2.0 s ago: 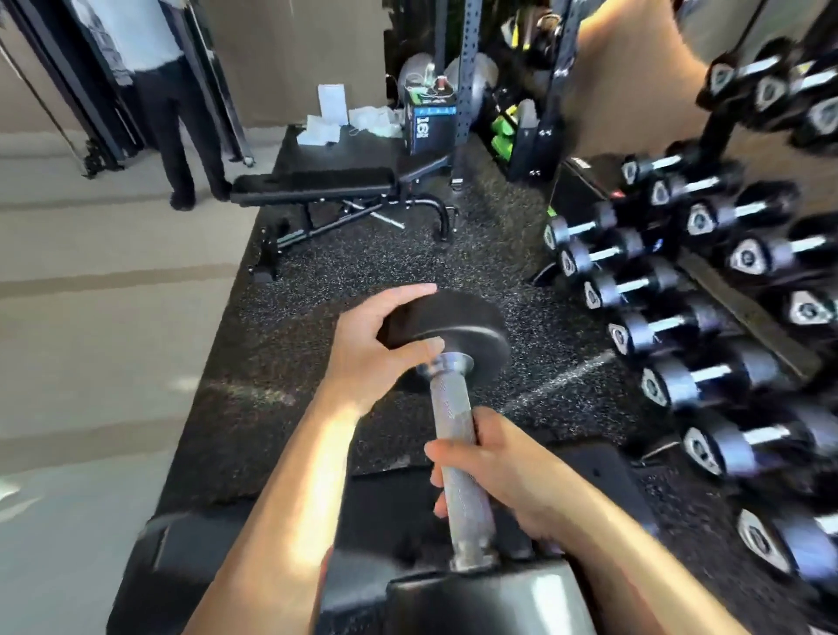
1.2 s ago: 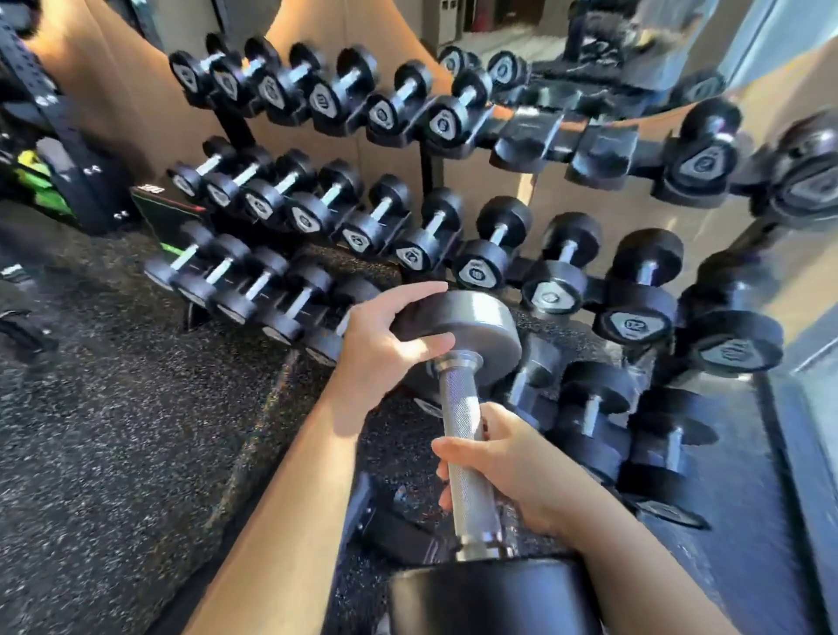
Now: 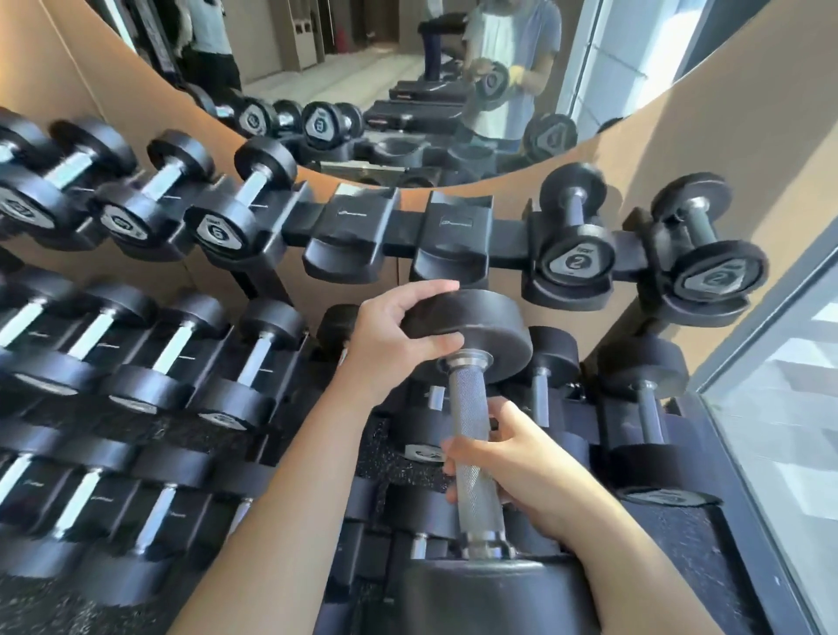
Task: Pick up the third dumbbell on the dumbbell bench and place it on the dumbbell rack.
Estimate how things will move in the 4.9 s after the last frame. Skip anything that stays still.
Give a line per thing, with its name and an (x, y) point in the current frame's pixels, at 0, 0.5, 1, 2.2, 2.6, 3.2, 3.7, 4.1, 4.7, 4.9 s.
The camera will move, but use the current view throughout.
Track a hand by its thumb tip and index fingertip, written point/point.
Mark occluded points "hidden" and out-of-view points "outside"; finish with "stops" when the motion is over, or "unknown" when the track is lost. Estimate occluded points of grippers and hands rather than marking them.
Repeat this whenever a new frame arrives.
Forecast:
black 4 kg dumbbell with steel handle: (475, 458) (461, 405) (453, 339) (469, 261) (470, 257) (467, 228) stops
left hand: (464, 340)/(462, 283) (439, 285)/(440, 243) (437, 225)/(440, 190) (456, 174)/(456, 149) (455, 182)/(451, 154) (438, 228)/(439, 210) (437, 242)/(443, 219) (441, 238)/(445, 214) (433, 247)/(438, 223) (441, 237)/(445, 216)
right hand: (438, 443)/(452, 412) (416, 349)/(430, 339) (414, 270)/(426, 266) (444, 209)/(455, 210) (446, 207)/(454, 204) (456, 225)/(461, 214) (463, 237)/(467, 217) (473, 244)/(473, 222) (452, 235)/(459, 213) (462, 240)/(466, 218)

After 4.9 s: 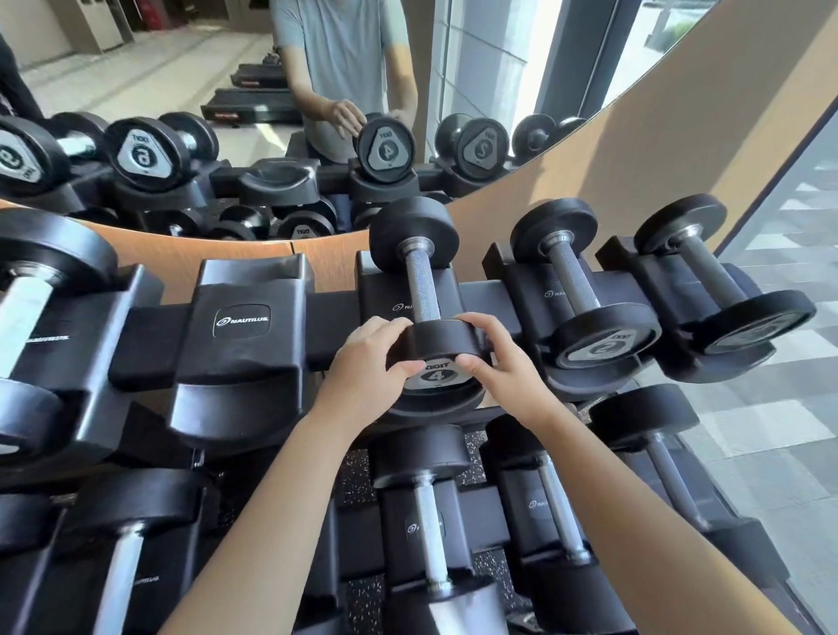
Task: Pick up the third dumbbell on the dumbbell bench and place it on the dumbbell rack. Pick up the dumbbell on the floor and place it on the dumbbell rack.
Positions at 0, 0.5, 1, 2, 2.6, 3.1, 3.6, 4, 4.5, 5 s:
black 4 kg dumbbell with steel handle: (423, 289) (418, 287) (419, 286) (403, 287) (403, 287) hidden hidden hidden hidden hidden
left hand: (417, 358)/(414, 321) (410, 364)/(404, 327) (419, 361)/(407, 322) (432, 633)/(401, 577) unknown
right hand: (451, 357)/(450, 322) (448, 358)/(448, 322) (455, 358)/(456, 322) (487, 576)/(471, 514) unknown

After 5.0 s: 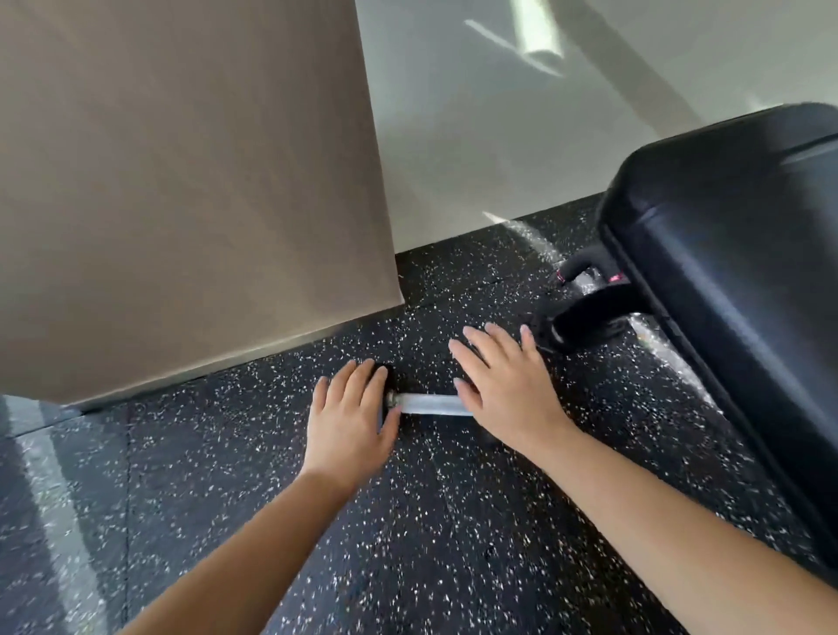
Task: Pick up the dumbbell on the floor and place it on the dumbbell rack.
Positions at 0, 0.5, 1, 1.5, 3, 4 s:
right hand: (464, 388)/(461, 350) (427, 396)/(425, 371) (412, 411)/(409, 388) (416, 418)/(416, 409) unknown

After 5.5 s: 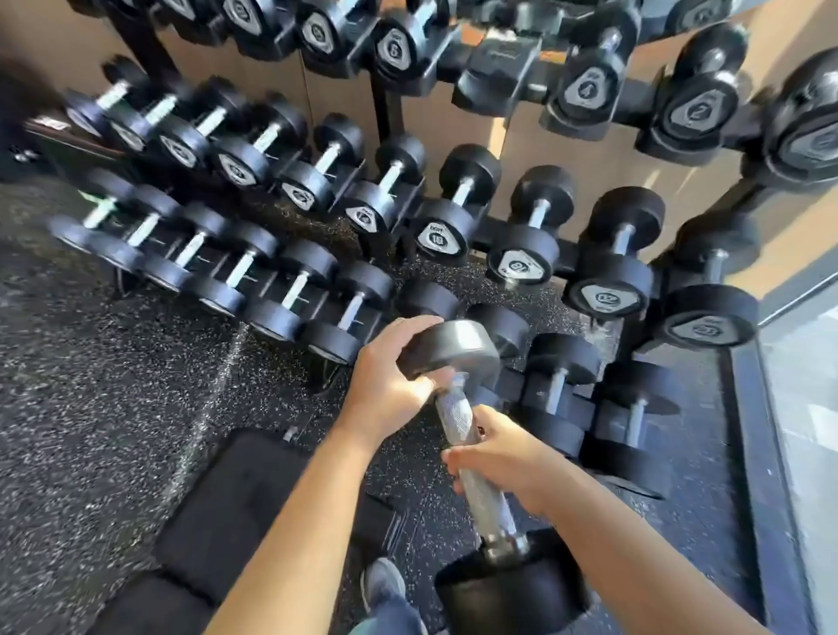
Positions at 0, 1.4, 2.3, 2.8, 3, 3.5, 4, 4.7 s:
black 4 kg dumbbell with steel handle: (473, 463) (512, 274) (505, 194) (511, 161) (511, 150) (514, 145) (507, 128) (516, 101)
left hand: (451, 372)/(444, 321) (517, 115)/(523, 88) (500, 34)/(505, 12) outside outside (518, 2)/outside (492, 26)/(497, 4) (478, 48)/(483, 31)
right hand: (443, 460)/(450, 436) (501, 160)/(508, 160) (478, 69)/(486, 72) (485, 38)/(492, 37) (489, 35)/(495, 36) (498, 38)/(504, 44) (501, 30)/(507, 32) (492, 49)/(502, 27)

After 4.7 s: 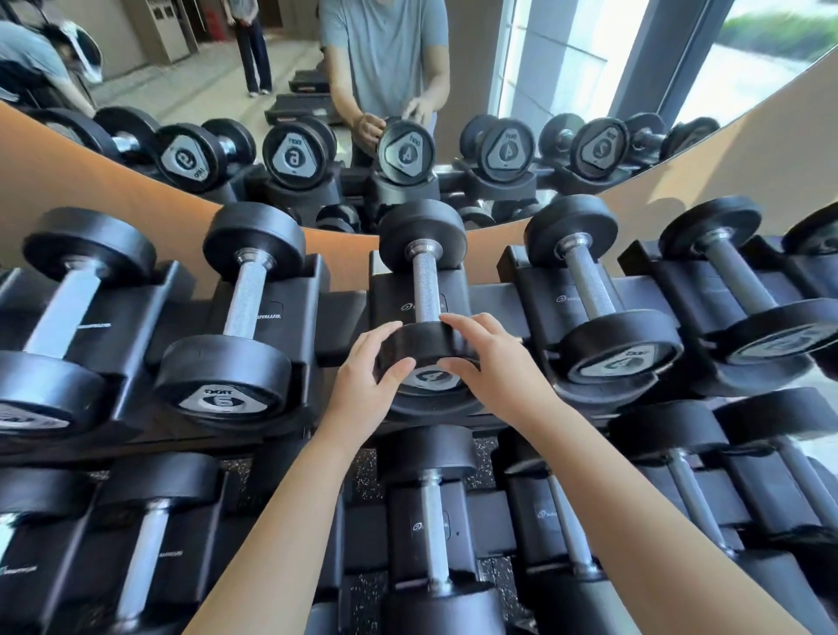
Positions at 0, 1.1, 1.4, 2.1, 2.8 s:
black 4 kg dumbbell with steel handle: (427, 293) (421, 297) (413, 293) stops
left hand: (409, 358)/(404, 321) (429, 357)/(419, 314) (418, 358)/(409, 320) (487, 409)/(481, 359) outside
right hand: (440, 356)/(438, 308) (450, 370)/(453, 325) (444, 368)/(448, 326) (529, 412)/(533, 363) outside

